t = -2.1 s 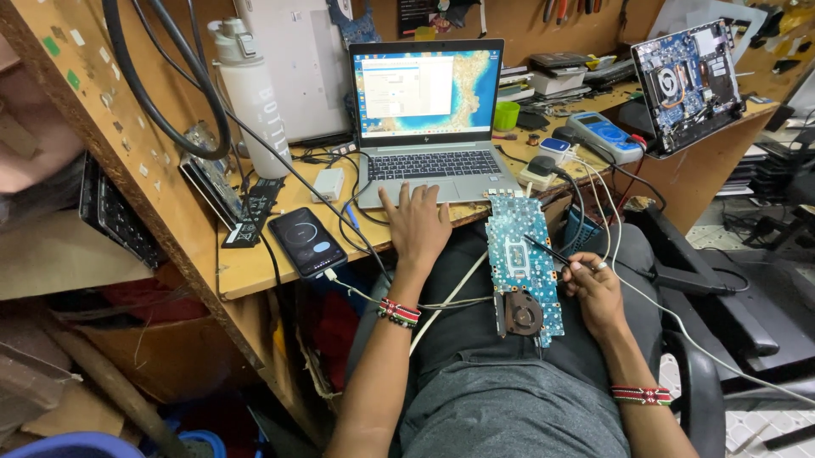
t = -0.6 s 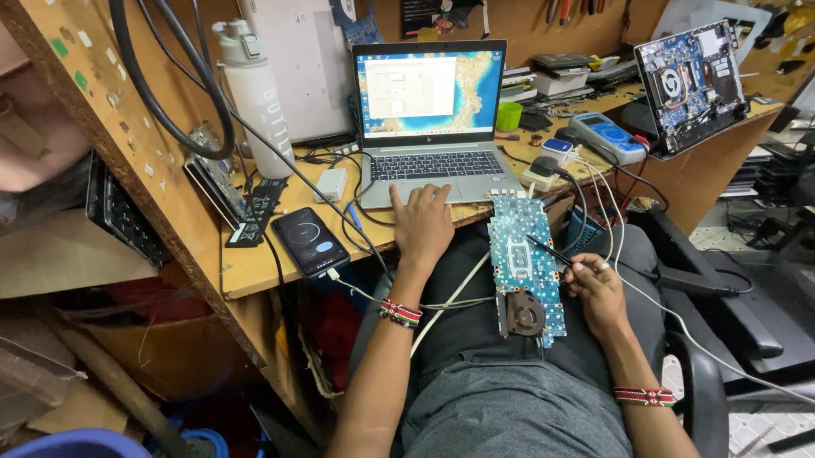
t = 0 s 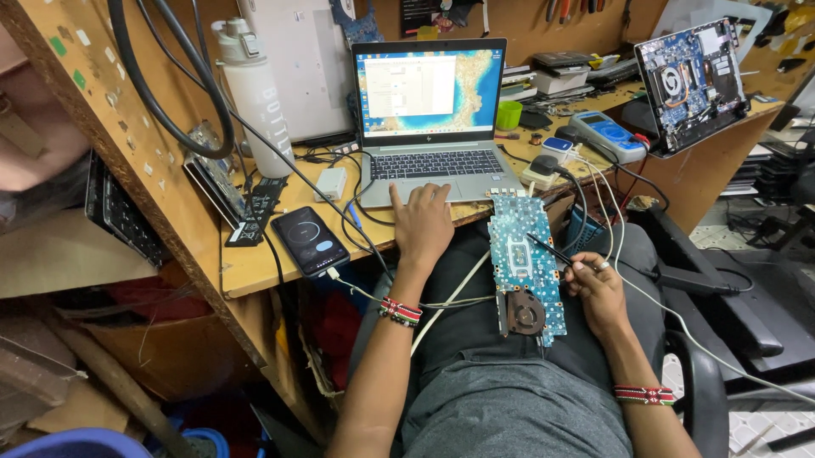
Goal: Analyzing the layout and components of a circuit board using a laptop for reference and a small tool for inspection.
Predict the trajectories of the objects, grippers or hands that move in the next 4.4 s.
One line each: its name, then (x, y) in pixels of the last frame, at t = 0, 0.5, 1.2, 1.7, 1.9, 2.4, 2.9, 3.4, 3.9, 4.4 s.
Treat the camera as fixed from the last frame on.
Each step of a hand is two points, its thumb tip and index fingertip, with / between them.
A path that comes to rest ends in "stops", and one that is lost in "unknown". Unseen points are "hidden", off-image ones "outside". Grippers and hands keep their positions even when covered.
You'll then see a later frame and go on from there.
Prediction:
thin black tweezers: (553, 251) (564, 252) stops
left hand: (447, 204)/(448, 188) (446, 203)/(448, 189) (453, 201)/(448, 178) (454, 203)/(447, 182) (458, 203)/(447, 179) (458, 204)/(446, 180) (459, 205)/(450, 181) (462, 204)/(448, 179) (456, 202)/(433, 180) (458, 203)/(436, 180)

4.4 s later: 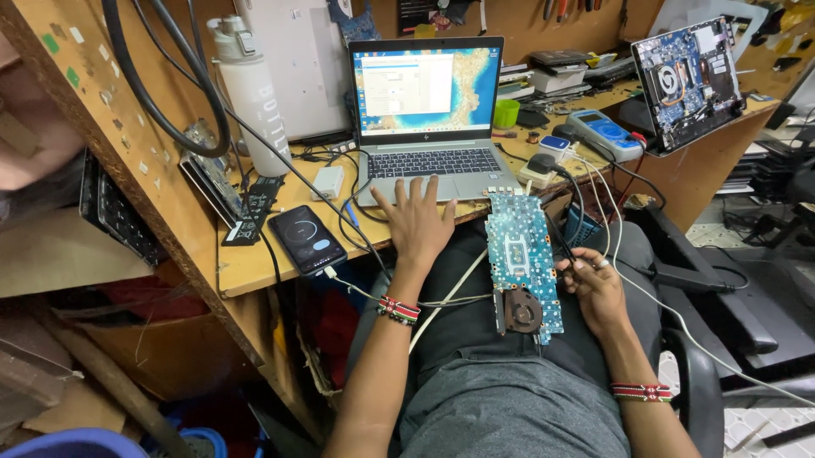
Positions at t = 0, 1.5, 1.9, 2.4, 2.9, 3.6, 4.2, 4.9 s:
thin black tweezers: (565, 246) (586, 242) (595, 241) (602, 248) (588, 243) (584, 245) stops

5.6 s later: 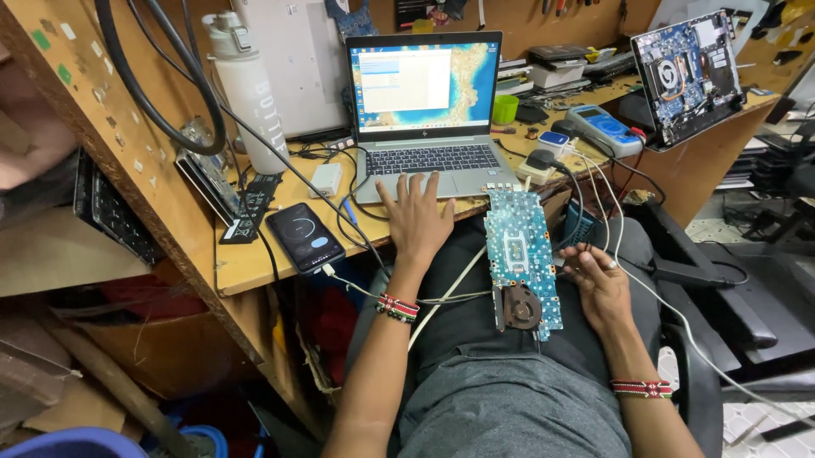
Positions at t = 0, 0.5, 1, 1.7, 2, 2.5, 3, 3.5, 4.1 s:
thin black tweezers: (582, 246) (582, 246) (602, 244) (587, 248) (594, 246) (591, 239) stops

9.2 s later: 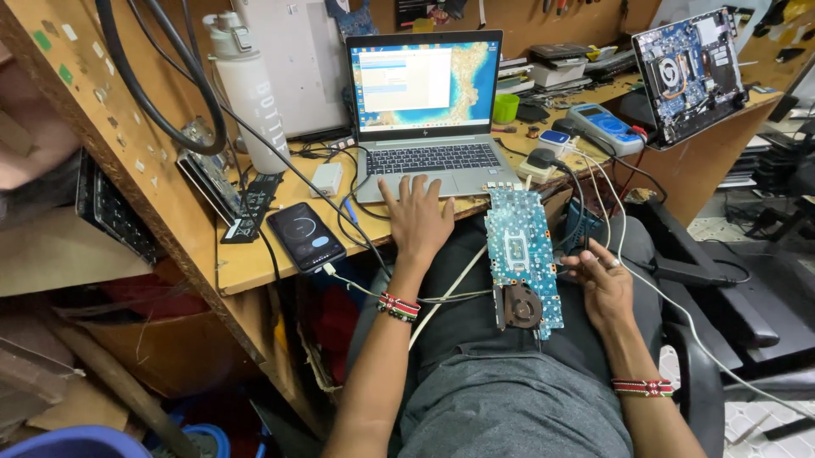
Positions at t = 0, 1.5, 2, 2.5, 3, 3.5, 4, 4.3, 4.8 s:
thin black tweezers: (587, 238) (594, 236) (594, 236) (595, 235) (606, 241) (584, 248) (591, 236) stops

